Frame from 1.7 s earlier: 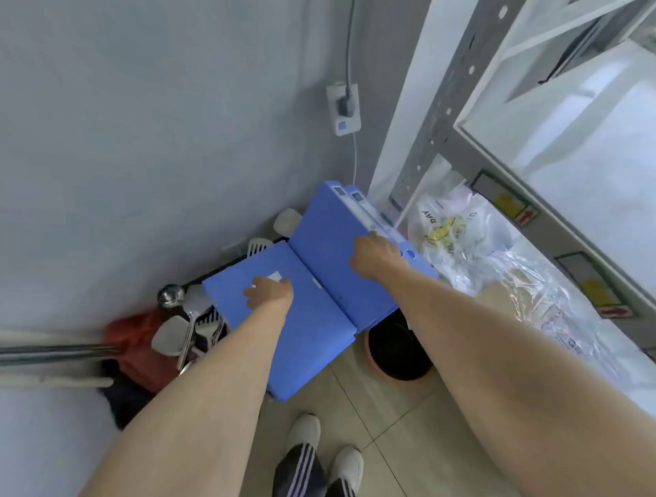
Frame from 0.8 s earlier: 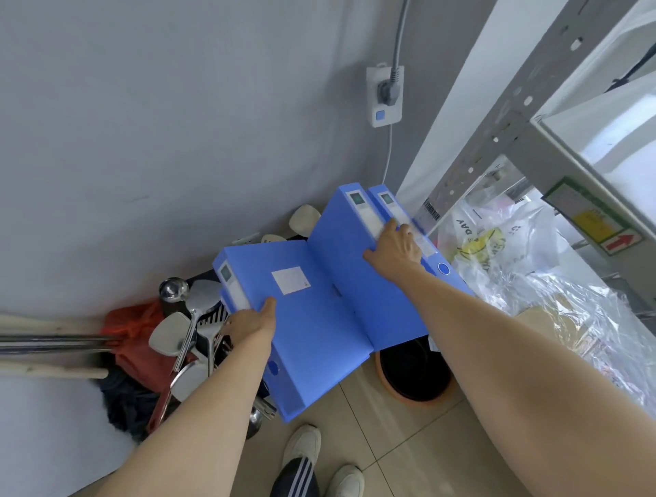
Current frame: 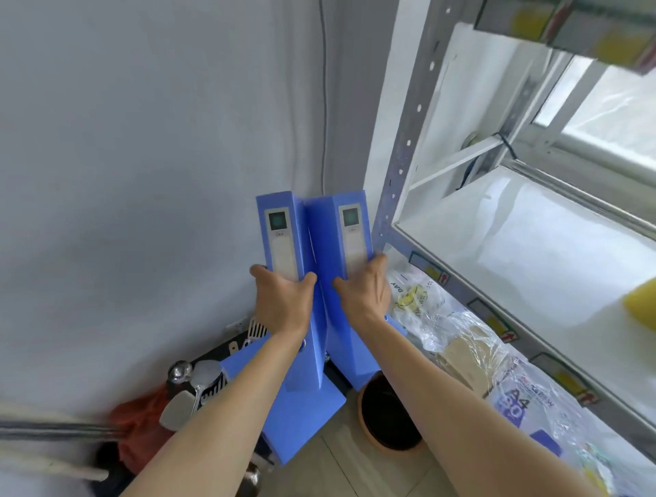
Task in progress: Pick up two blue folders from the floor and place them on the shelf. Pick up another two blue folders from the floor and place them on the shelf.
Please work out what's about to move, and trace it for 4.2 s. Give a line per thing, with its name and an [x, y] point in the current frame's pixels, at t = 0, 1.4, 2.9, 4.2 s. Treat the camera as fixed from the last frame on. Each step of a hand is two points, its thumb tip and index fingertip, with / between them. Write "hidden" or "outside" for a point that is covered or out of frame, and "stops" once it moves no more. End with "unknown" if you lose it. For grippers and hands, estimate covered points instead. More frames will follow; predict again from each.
blue box folder: [291, 275] [506, 152] [506, 140] [506, 140]
blue box folder: [343, 268] [561, 171] [558, 179] [558, 179]
thin blue folder with red logo: [297, 412] [297, 412] [297, 412] [284, 386]
blue box folder: [371, 354] [371, 354] [371, 354] [346, 325]
left hand: [306, 275]/[276, 277] [516, 171]/[492, 151] [376, 244]/[370, 242] [266, 381]/[248, 408]
right hand: [339, 280]/[364, 265] [519, 177]/[577, 176] [410, 275]/[420, 265] [350, 307]/[369, 295]

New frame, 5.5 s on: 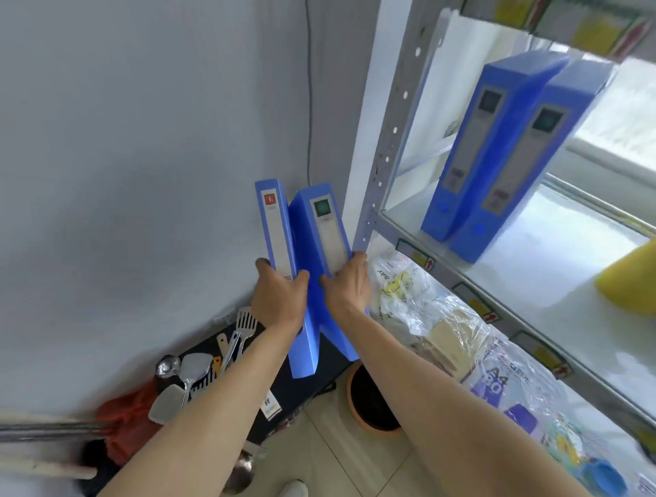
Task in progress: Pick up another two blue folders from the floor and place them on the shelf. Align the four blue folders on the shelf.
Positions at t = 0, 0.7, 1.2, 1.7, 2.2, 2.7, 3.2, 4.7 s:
blue box folder: [482, 143] [482, 143] [482, 143] [482, 143] [482, 143] [482, 143] [482, 143] [500, 151]
blue box folder: [533, 164] [533, 164] [533, 164] [533, 164] [533, 164] [533, 164] [533, 164] [528, 182]
thin blue folder with red logo: [285, 272] outside hidden outside outside [613, 180] [593, 187] [573, 189]
blue box folder: [328, 261] [575, 280] outside outside outside [625, 228] [611, 224] [603, 220]
left hand: [300, 270]/[277, 269] [512, 350]/[475, 293] outside [636, 287]/[622, 244] [604, 221]/[590, 190] [550, 260]/[531, 222] [530, 261]/[530, 242] [474, 234]/[466, 200]
right hand: [324, 278]/[348, 259] [475, 335]/[555, 317] [621, 365]/outside [639, 291]/outside [598, 224]/outside [535, 263]/[596, 268] [525, 261]/[561, 260] [508, 266]/[542, 251]

